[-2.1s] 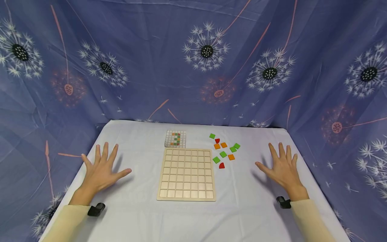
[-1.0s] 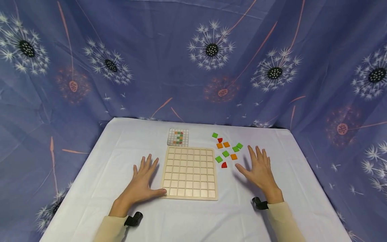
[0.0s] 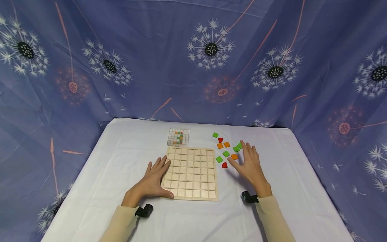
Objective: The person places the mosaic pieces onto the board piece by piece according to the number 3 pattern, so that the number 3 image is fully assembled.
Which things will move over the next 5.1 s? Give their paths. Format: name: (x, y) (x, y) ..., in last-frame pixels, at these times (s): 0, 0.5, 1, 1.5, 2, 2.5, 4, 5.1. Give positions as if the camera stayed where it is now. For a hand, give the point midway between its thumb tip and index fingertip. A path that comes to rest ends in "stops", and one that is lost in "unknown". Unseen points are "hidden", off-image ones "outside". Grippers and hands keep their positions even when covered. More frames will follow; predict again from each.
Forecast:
right hand: (236, 151) (237, 151) (235, 152) (230, 160) (228, 163) (226, 164) (225, 173) (225, 173)

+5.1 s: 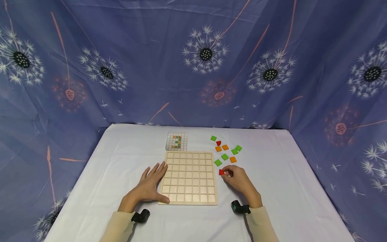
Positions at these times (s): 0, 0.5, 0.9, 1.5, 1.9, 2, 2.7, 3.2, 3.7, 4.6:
red quarter-circle mosaic tile: (222, 173) (221, 173) (221, 171) (217, 169) (211, 166) (210, 164) (201, 159) (196, 161) stops
right hand: (223, 176) (222, 176) (222, 175) (217, 172) (211, 169) (211, 168) (201, 163) (196, 164) stops

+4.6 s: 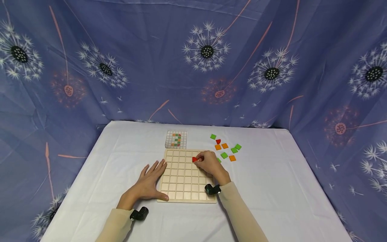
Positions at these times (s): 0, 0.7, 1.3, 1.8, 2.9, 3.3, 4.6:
right hand: (195, 163) (195, 163) (195, 163) (197, 160) (213, 142) (214, 135) (213, 138)

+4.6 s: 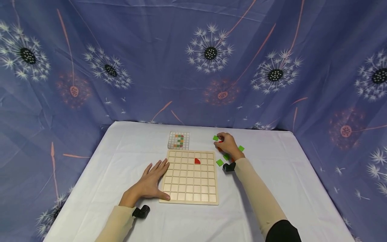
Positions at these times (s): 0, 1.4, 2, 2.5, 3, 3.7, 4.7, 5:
green square mosaic tile: (216, 138) (215, 140) (215, 142) (214, 144) (209, 146) (198, 152) (191, 159) (191, 160)
right hand: (216, 140) (215, 141) (215, 143) (215, 145) (209, 148) (197, 154) (190, 161) (190, 162)

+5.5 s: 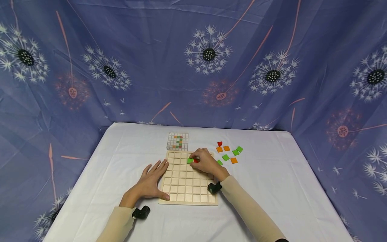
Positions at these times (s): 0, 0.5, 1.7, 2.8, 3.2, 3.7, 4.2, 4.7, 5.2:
right hand: (189, 163) (189, 163) (189, 162) (213, 157) (225, 158) (232, 160) (233, 162) stops

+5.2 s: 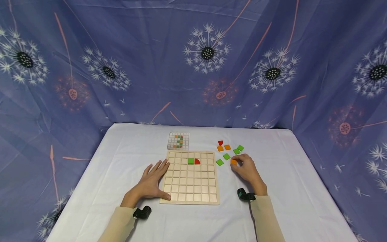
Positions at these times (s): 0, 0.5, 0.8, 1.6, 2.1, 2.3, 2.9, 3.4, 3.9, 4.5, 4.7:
orange square mosaic tile: (233, 162) (227, 161) (218, 157) (196, 156) (187, 158) (185, 159) stops
right hand: (233, 163) (226, 162) (217, 160) (194, 158) (184, 160) stops

